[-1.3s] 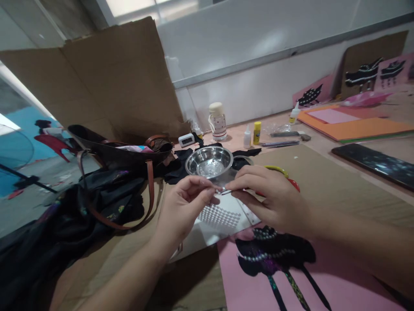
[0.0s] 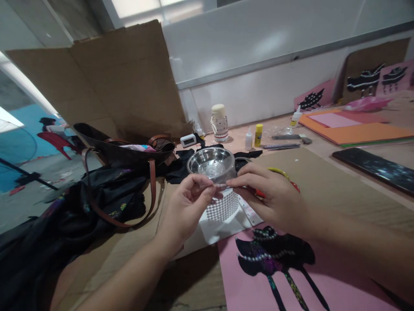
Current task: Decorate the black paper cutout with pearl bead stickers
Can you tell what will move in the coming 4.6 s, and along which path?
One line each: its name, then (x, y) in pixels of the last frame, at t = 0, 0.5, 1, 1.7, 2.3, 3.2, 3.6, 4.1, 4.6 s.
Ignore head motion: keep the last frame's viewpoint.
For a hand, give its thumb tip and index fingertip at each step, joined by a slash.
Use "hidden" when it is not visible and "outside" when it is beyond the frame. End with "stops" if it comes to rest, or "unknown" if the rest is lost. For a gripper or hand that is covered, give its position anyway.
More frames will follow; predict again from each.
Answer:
clear sheet of pearl bead stickers: (221, 205) (219, 203) (221, 201) (223, 216) (223, 202) (221, 203) (221, 205) (222, 210) (221, 214)
left hand: (218, 187)/(210, 187) (216, 186)/(208, 187) (218, 188)/(210, 184) (230, 199)/(227, 197) (218, 187)/(219, 189) (218, 190)/(219, 191) (217, 187)/(216, 188) (217, 186)/(216, 187) (222, 193)/(218, 196)
right hand: (238, 188)/(227, 186) (239, 185)/(229, 184) (239, 187)/(229, 186) (238, 190)/(232, 189) (241, 186)/(237, 191) (239, 191)/(237, 198) (241, 191)/(237, 196) (233, 181)/(233, 182) (229, 186)/(235, 197)

